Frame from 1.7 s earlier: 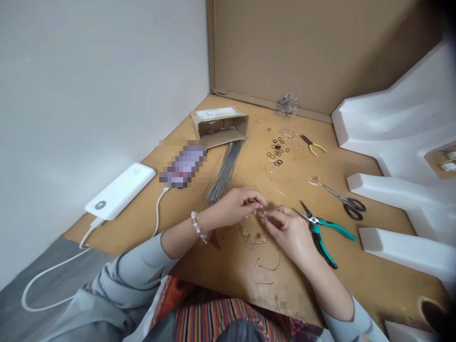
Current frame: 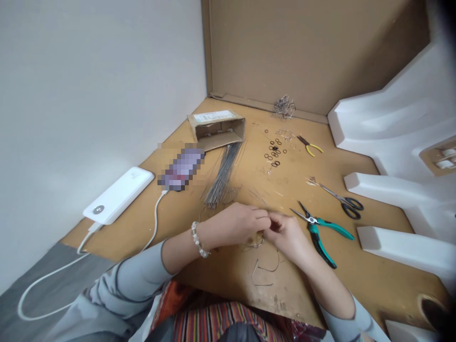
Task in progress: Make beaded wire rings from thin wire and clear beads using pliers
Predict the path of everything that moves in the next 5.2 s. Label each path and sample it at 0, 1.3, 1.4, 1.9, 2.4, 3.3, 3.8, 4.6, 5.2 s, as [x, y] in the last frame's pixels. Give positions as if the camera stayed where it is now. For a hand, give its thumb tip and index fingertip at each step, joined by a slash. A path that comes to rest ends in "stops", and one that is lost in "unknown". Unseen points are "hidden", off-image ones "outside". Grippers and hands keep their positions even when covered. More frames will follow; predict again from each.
wire ring with clear beads: [256, 237] [255, 237] [254, 237] [253, 240] [249, 234] [248, 237] [248, 238] [246, 235] [249, 224]
left hand: [261, 228]/[259, 230] [257, 217]/[261, 224] [257, 214]/[261, 220] [255, 214]/[260, 218] [257, 209]/[257, 207] [259, 209]/[267, 214] [247, 212]/[240, 212] [241, 212]/[243, 215] [249, 202]/[253, 204]
right hand: [267, 229]/[263, 231] [266, 226]/[261, 226] [266, 225]/[262, 225] [261, 222]/[260, 226] [261, 221]/[257, 220] [258, 224]/[261, 219] [255, 220]/[253, 219] [256, 222]/[254, 222] [262, 217]/[259, 216]

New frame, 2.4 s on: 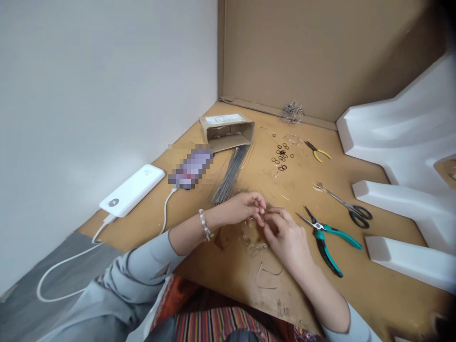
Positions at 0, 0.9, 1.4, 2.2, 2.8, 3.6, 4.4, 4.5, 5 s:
wire ring with clear beads: [254, 235] [254, 238] [254, 239] [252, 236] [255, 225] [257, 225] [258, 226] [257, 226] [255, 230]
left hand: [263, 211]/[264, 209] [266, 211]/[273, 216] [253, 213]/[247, 213] [247, 213]/[250, 216] [257, 204]/[260, 206] [261, 206]/[262, 209] stops
right hand: [267, 223]/[263, 222] [263, 226]/[267, 222] [262, 222]/[259, 220] [262, 224]/[260, 224] [269, 219]/[266, 218] [271, 218]/[271, 220] [272, 219]/[272, 221] [272, 219]/[272, 221] [268, 223]/[264, 223]

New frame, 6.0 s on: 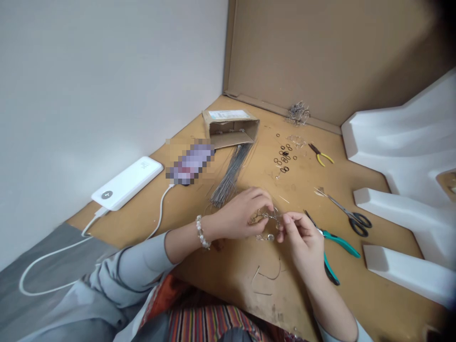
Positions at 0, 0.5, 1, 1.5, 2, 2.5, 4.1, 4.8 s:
green-handled needle-nose pliers: [323, 237] [323, 237] [323, 237] [323, 237] [320, 239] [324, 239] [320, 247] [323, 246]
left hand: [266, 218]/[274, 213] [262, 218]/[271, 217] [270, 221]/[275, 220] [273, 219]/[273, 222] [267, 206]/[268, 211] [265, 204]/[267, 208] [264, 210]/[270, 215] [264, 210]/[269, 215]
right hand: [284, 218]/[281, 221] [285, 219]/[283, 221] [281, 221]/[280, 222] [289, 218]/[284, 217] [316, 249]/[327, 230] [329, 252]/[328, 235] [348, 263]/[334, 247] [348, 263]/[332, 241]

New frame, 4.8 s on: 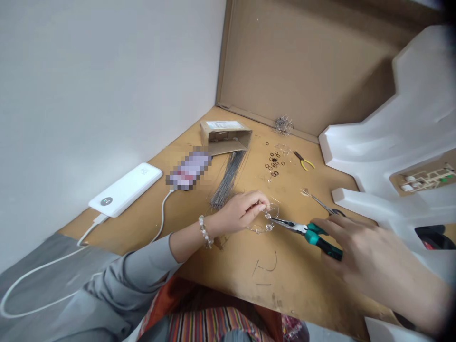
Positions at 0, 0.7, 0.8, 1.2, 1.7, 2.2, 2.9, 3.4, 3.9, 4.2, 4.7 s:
wire ring with clear beads: [263, 218] [263, 217] [263, 216] [263, 215] [263, 214] [263, 213] [258, 227] [256, 228] [264, 225] [262, 230] [262, 231]
green-handled needle-nose pliers: [311, 233] [310, 234] [310, 234] [310, 235] [309, 234] [309, 232] [317, 210] [280, 208] [300, 210] [290, 216] [296, 216]
left hand: [263, 206]/[268, 211] [262, 205]/[268, 209] [262, 205]/[268, 209] [263, 203]/[268, 208] [262, 203]/[267, 207] [262, 203]/[268, 208] [269, 210]/[267, 214] [271, 217]/[268, 214] [267, 215]/[268, 213] [258, 218]/[267, 217] [268, 220]/[268, 218]
right hand: [329, 243]/[317, 228] [326, 246]/[314, 236] [326, 246]/[314, 236] [326, 248]/[322, 249] [324, 245]/[315, 234] [321, 242]/[315, 229] [309, 224]/[307, 221] [273, 218]/[275, 212] [282, 216]/[285, 212] [276, 224]/[279, 218] [279, 221]/[281, 217]

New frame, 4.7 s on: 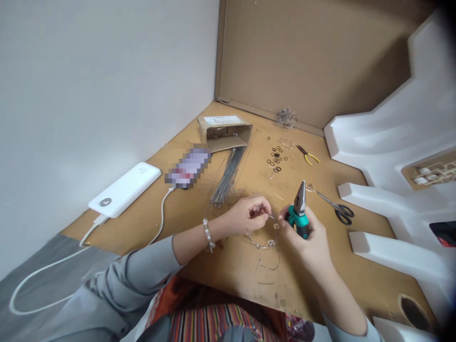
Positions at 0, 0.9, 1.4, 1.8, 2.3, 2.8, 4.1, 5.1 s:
wire ring with clear beads: [263, 231] [262, 225] [259, 227] [266, 213] [270, 209] [270, 210] [272, 213] [275, 222]
green-handled needle-nose pliers: [299, 216] [296, 218] [290, 214] [288, 247] [285, 231] [285, 228] [290, 233] [299, 219]
left hand: [269, 219]/[269, 217] [266, 210]/[267, 208] [269, 215]/[269, 219] [263, 199]/[260, 202] [263, 200]/[262, 203] [263, 199]/[261, 203] [266, 204]/[267, 208] [266, 198]/[261, 201]
right hand: [281, 220]/[283, 216] [281, 222]/[282, 216] [279, 222]/[281, 214] [286, 255]/[287, 254] [290, 241]/[286, 228] [290, 239]/[287, 223] [296, 244]/[290, 239] [299, 224]/[304, 217]

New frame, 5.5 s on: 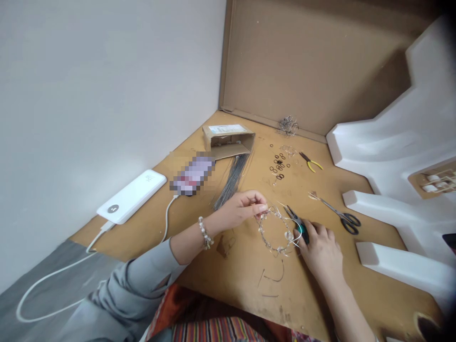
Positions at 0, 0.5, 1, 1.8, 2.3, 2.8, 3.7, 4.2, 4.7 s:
wire ring with clear beads: [279, 231] [273, 230] [271, 221] [269, 221] [268, 227] [267, 245] [259, 245] [258, 246] [265, 230]
left hand: [269, 208]/[264, 210] [270, 218]/[268, 220] [269, 219]/[276, 211] [265, 221]/[267, 220] [269, 213]/[270, 218] [272, 220]/[273, 229] [267, 223]/[268, 230] [269, 224]/[270, 232] [267, 214]/[269, 218]
right hand: [299, 231]/[303, 221] [293, 223]/[292, 209] [279, 220]/[280, 211] [274, 221]/[276, 217] [278, 221]/[275, 217] [276, 224]/[277, 227] [273, 232]/[265, 232] [272, 234]/[266, 235] [278, 223]/[275, 218]

